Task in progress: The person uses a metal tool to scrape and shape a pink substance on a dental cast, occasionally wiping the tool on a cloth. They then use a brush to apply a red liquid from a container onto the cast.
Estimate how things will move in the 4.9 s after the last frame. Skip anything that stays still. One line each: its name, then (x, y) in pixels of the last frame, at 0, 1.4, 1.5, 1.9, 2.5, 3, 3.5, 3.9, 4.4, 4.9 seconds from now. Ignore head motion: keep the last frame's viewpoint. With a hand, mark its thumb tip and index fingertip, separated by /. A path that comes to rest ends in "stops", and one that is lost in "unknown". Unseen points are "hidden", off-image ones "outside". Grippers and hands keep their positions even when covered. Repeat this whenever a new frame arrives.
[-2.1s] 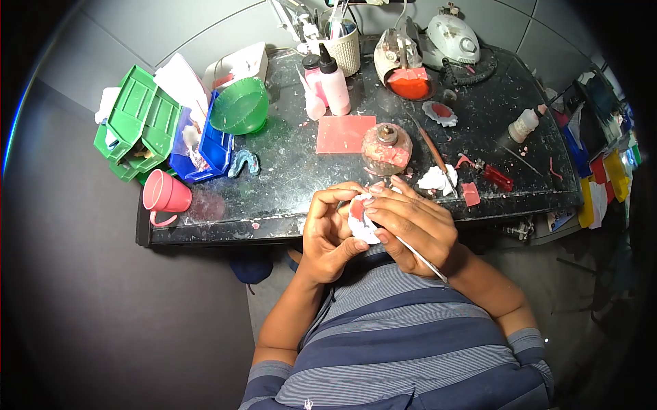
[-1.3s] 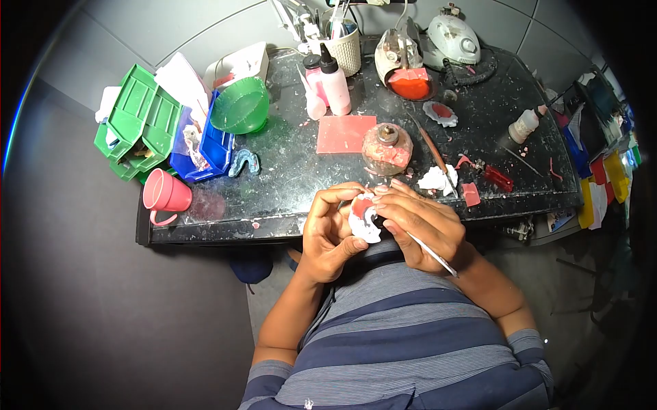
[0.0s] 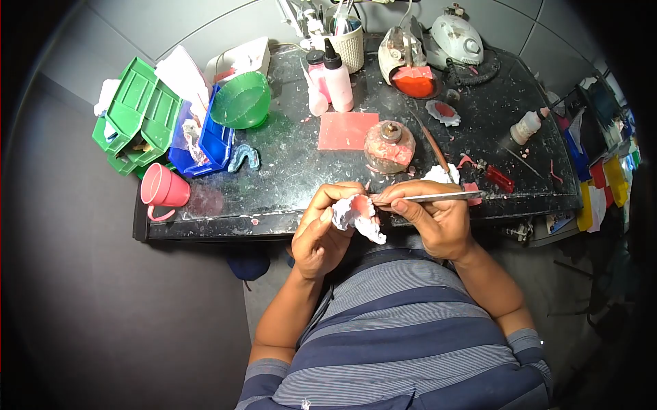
white dental cast with pink wax: (359, 214) (359, 209) (357, 209) (356, 212) (356, 210) (357, 209) (358, 211) (358, 212) (348, 212) (346, 212)
metal wax carving tool: (426, 198) (409, 233) (406, 239) (402, 244) (401, 243) (406, 239) (403, 242) (401, 241) (428, 219) (417, 231)
left hand: (324, 213)/(353, 192) (357, 238)/(345, 186) (359, 242)/(342, 187) (363, 245)/(340, 189) (362, 243)/(340, 189) (367, 242)/(341, 189) (373, 242)/(342, 191) (372, 243)/(342, 190) (304, 191)/(350, 184) (303, 191)/(349, 185)
right hand: (394, 204)/(385, 200) (393, 218)/(387, 200) (389, 221)/(383, 204) (383, 223)/(378, 209) (383, 224)/(377, 207) (388, 218)/(385, 202) (383, 220)/(381, 206) (382, 219)/(380, 205) (406, 219)/(397, 204) (392, 221)/(387, 209)

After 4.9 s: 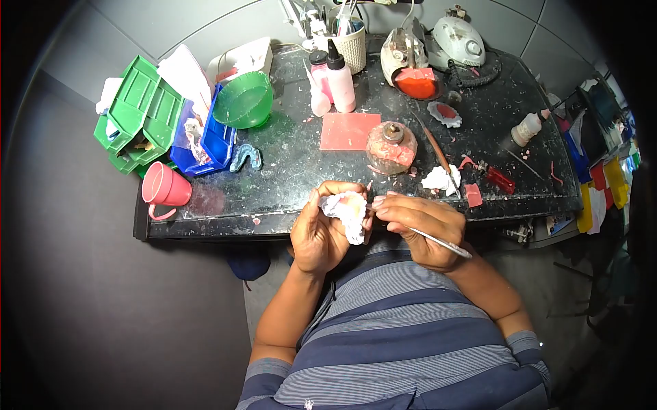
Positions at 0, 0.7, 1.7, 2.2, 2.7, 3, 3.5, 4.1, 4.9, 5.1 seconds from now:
white dental cast with pink wax: (348, 212) (368, 212) (363, 220) (367, 221) (366, 220) (365, 219) (366, 212) stops
metal wax carving tool: (419, 232) (427, 213) (403, 254) (401, 257) (404, 256) (407, 254) (429, 229) (430, 208) (430, 209) (437, 202)
left hand: (305, 191)/(351, 185) (367, 241)/(354, 183) (383, 255)/(353, 196) (388, 257)/(348, 181) (388, 258)/(349, 179) (385, 259)/(348, 178) (369, 249)/(351, 186) (354, 231)/(364, 187) (352, 230)/(365, 188) (357, 230)/(357, 187)
right hand: (394, 222)/(389, 209) (402, 199)/(398, 168) (385, 234)/(382, 214) (381, 240)/(379, 214) (387, 237)/(383, 216) (388, 236)/(384, 215) (404, 220)/(402, 200) (397, 206)/(389, 200) (397, 210)/(391, 205) (403, 205)/(397, 201)

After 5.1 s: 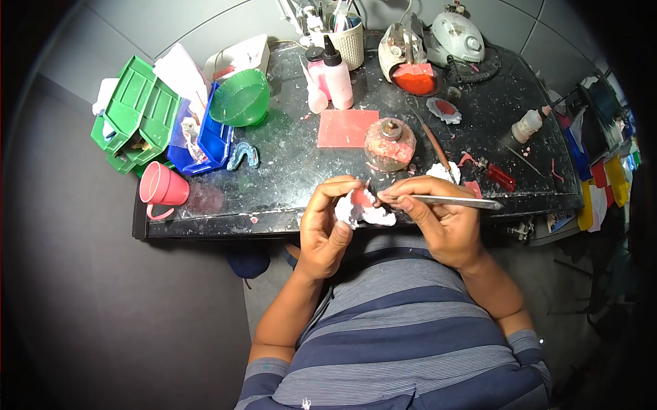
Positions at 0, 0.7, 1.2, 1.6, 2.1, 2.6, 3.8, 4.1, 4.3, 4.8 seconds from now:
metal wax carving tool: (436, 200) (399, 257) (403, 258) (412, 259) (464, 201) (451, 209) (423, 221) (424, 221) (425, 218) (429, 207)
left hand: (355, 229)/(354, 185) (381, 252)/(346, 200) (382, 254)/(348, 201) (377, 254)/(349, 199) (343, 229)/(350, 184) (319, 203)/(357, 178) (353, 232)/(351, 181) (354, 232)/(352, 181) (353, 232)/(353, 182) (337, 222)/(358, 181)
right hand: (401, 203)/(395, 200) (381, 237)/(375, 219) (383, 240)/(376, 222) (386, 237)/(383, 215) (441, 197)/(427, 178) (436, 213)/(410, 187) (395, 217)/(390, 206) (397, 215)/(393, 207) (399, 213)/(395, 206) (404, 207)/(395, 204)

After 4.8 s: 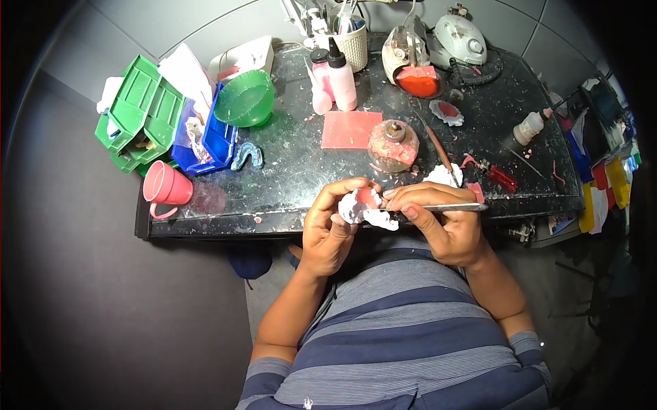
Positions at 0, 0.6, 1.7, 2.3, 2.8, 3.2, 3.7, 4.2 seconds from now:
metal wax carving tool: (431, 208) (429, 203) (472, 180) (419, 241) (423, 232) (430, 221) (449, 224) (412, 239)
left hand: (341, 221)/(361, 181) (322, 201)/(362, 179) (311, 198)/(368, 174) (332, 220)/(370, 183) (333, 220)/(370, 182) (329, 212)/(372, 183) (314, 198)/(369, 177) (339, 222)/(365, 172)
right hand: (407, 208)/(398, 205) (408, 203)/(395, 205) (455, 180)/(451, 179) (388, 225)/(387, 214) (389, 221)/(388, 213) (397, 222)/(396, 212) (417, 217)/(417, 205) (385, 224)/(382, 211)

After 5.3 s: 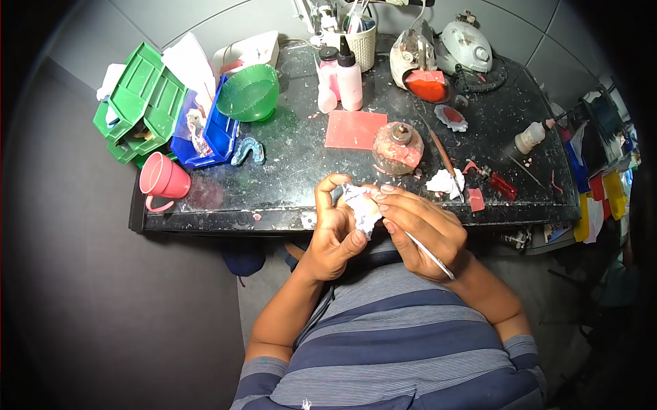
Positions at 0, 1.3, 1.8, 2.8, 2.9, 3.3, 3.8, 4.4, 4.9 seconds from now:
metal wax carving tool: (414, 239) (433, 220) (431, 217) (443, 201) (459, 198) (429, 235) (427, 236) (457, 235) (453, 241)
left hand: (363, 236)/(341, 172) (336, 195)/(370, 184) (345, 201)/(373, 187) (312, 177)/(373, 190) (307, 174)/(373, 189) (304, 174)/(373, 188) (308, 174)/(373, 191) (313, 176)/(373, 190) (332, 199)/(363, 172)
right hand: (393, 219)/(390, 206) (398, 220)/(395, 210) (397, 219)/(390, 211) (417, 203)/(406, 199) (426, 204)/(417, 198) (396, 226)/(393, 213) (393, 230)/(389, 217) (419, 218)/(414, 209) (424, 210)/(415, 193)

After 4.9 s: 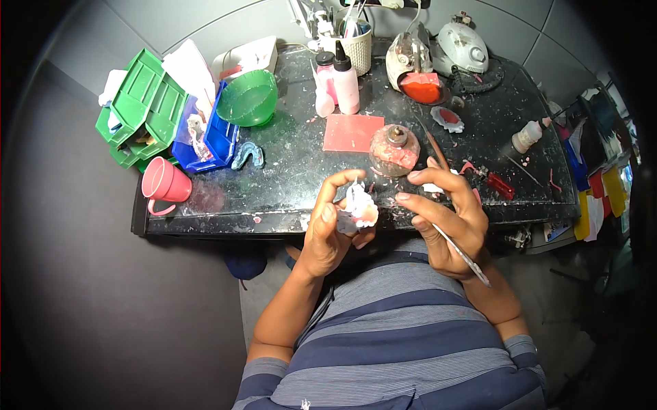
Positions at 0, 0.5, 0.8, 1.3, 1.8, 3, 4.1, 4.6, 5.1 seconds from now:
white dental cast with pink wax: (357, 208) (363, 215) (363, 215) (367, 214) (358, 211) (367, 215) (362, 216) (359, 217) (370, 216)
metal wax carving tool: (448, 240) (420, 241) (420, 240) (423, 239) (428, 236) (426, 237) (428, 237) (442, 221) (430, 241)
left hand: (329, 201)/(360, 174) (361, 238)/(346, 177) (362, 240)/(345, 178) (367, 240)/(347, 177) (325, 213)/(355, 177) (369, 243)/(350, 182) (336, 210)/(365, 186) (327, 204)/(366, 185) (390, 253)/(350, 199)
right hand: (418, 210)/(410, 193) (393, 223)/(392, 211) (394, 222)/(392, 212) (398, 220)/(396, 209) (404, 215)/(399, 207) (401, 220)/(399, 210) (400, 224)/(398, 215) (417, 204)/(412, 195) (402, 219)/(402, 207)

